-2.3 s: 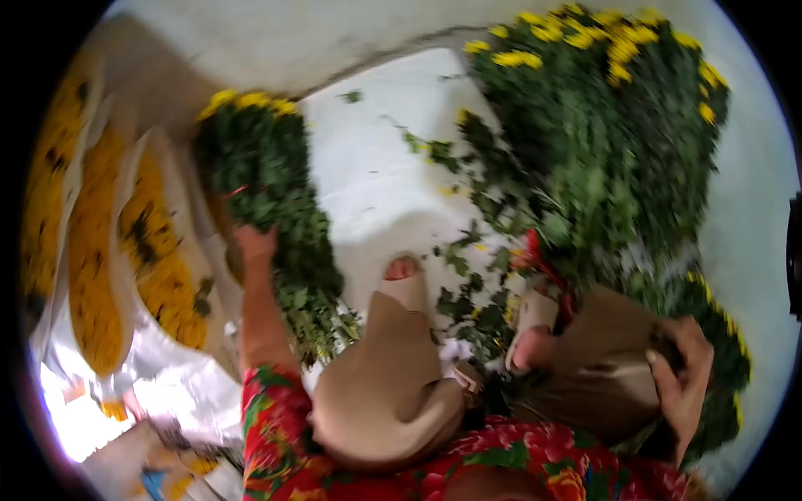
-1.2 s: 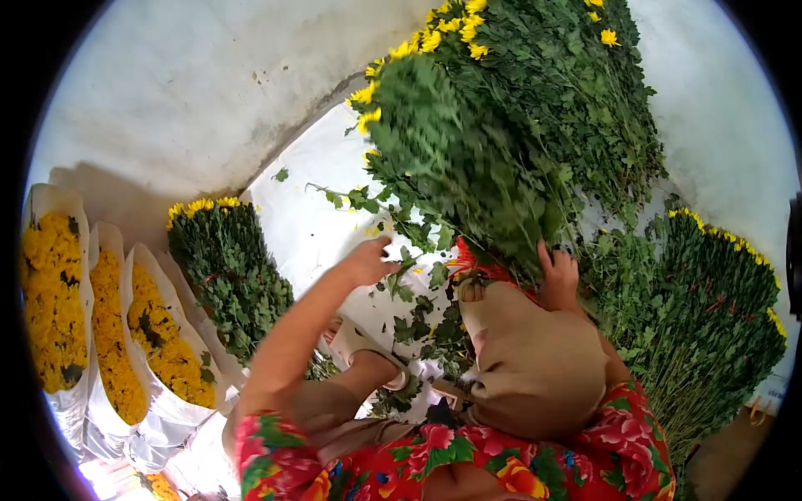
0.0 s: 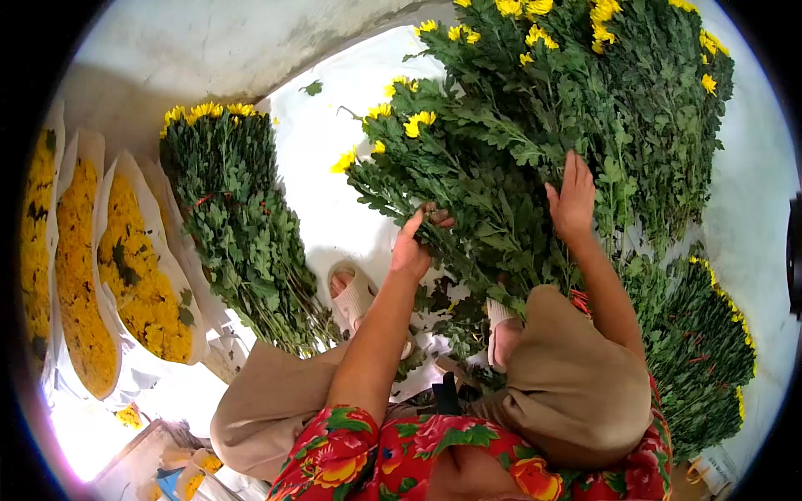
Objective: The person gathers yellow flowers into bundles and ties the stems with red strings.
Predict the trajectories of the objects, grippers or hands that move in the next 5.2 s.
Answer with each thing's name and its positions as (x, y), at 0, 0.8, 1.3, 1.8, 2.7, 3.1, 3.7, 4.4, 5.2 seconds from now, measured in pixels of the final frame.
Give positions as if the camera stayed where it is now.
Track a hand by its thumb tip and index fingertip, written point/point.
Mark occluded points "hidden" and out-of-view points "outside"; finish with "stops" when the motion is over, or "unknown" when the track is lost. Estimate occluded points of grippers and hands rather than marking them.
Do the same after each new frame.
bunch of leafy yellow chrysanthemums: (454, 194) (461, 199) (469, 204) (470, 198) (450, 189) (444, 196) (445, 189) (430, 215) (437, 190)
left hand: (418, 210)/(431, 205) (414, 210)/(431, 204) (415, 211)/(431, 210) (427, 208)/(443, 200) (436, 206)/(450, 191) (439, 208)/(449, 200) (443, 207)/(447, 208) (412, 223)/(424, 215) (445, 211)/(454, 205)
right hand: (548, 181)/(564, 154) (720, 247)/(706, 232) (632, 381)/(621, 395) (590, 242)/(602, 224) (531, 267)/(536, 242) (507, 288)/(501, 257) (510, 238)/(511, 206) (483, 240)/(490, 212) (512, 211)/(513, 183)

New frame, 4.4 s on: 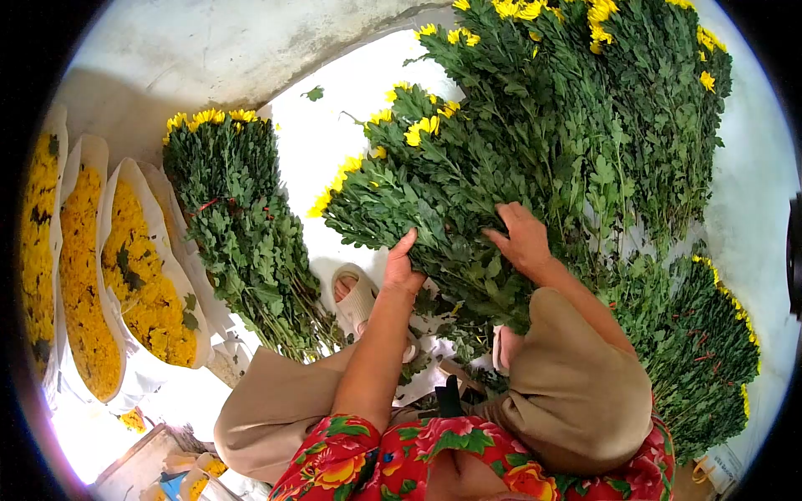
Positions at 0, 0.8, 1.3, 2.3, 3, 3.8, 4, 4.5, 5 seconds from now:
bunch of leafy yellow chrysanthemums: (432, 219) (437, 193) (438, 204) (436, 213) (428, 205) (428, 220) (423, 213) (412, 208) (413, 239)
left hand: (414, 227)/(426, 219) (446, 214)/(456, 208) (438, 229)/(450, 219) (417, 221)/(425, 214) (413, 219)/(434, 210) (409, 222)/(419, 214) (409, 220)/(419, 211) (403, 220)/(420, 208) (391, 232)/(402, 224)
right hand: (485, 242)/(492, 215) (513, 214)/(513, 185) (488, 246)/(478, 221) (544, 211)/(557, 181) (488, 287)/(465, 251) (533, 199)/(552, 174) (518, 213)/(531, 180) (481, 262)/(466, 224) (469, 226)/(474, 190)

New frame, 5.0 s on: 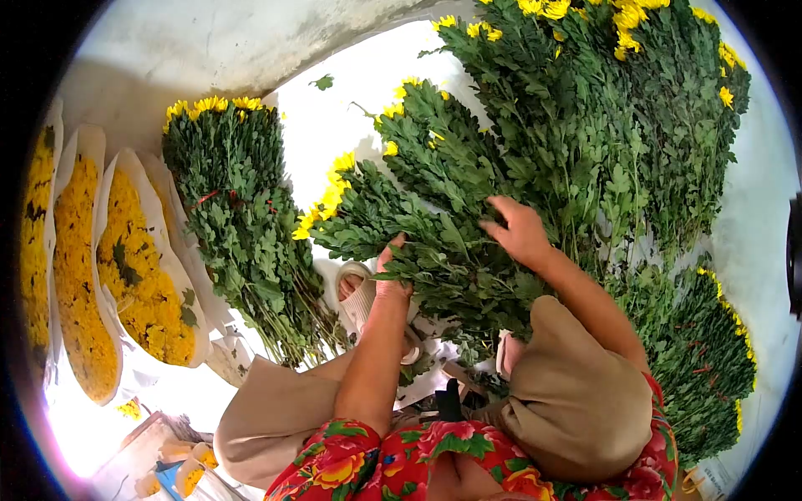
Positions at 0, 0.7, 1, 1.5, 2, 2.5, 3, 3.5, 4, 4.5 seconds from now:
bunch of leafy yellow chrysanthemums: (424, 240) (426, 237) (427, 240) (428, 239) (429, 236) (433, 228) (426, 212) (435, 225) (437, 244) (432, 238)
left hand: (401, 233)/(412, 224) (401, 232)/(412, 225) (401, 237)/(409, 227) (403, 235)/(413, 228) (409, 233)/(417, 225) (412, 235)/(421, 226) (432, 235)/(445, 229) (440, 233)/(452, 221) (411, 231)/(427, 226) (415, 235)/(430, 227)
right hand: (484, 232)/(489, 193) (557, 192)/(556, 183) (527, 210)/(532, 187) (538, 196)/(542, 174) (512, 235)/(507, 215) (513, 215)/(516, 190) (487, 246)/(469, 211) (455, 259)/(454, 219) (544, 185)/(548, 165) (502, 174)/(496, 153)

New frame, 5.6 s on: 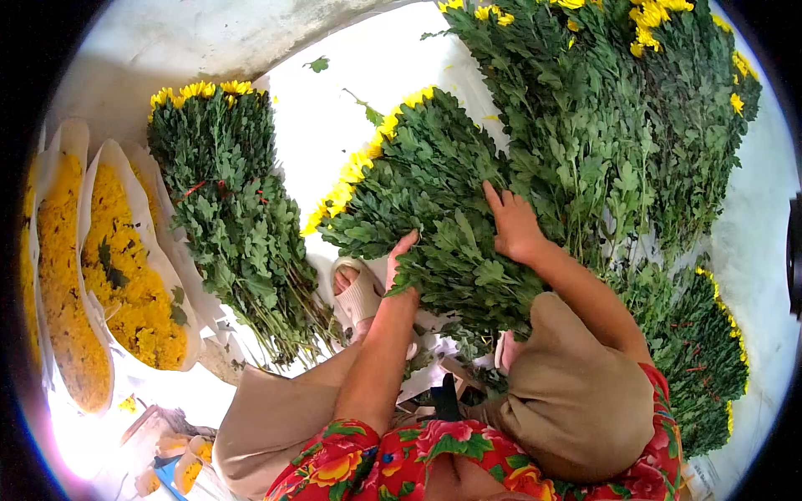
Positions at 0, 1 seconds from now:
bunch of leafy yellow chrysanthemums: (432, 213) (427, 194)
right hand: (502, 235)/(489, 183) (509, 282)/(511, 221)

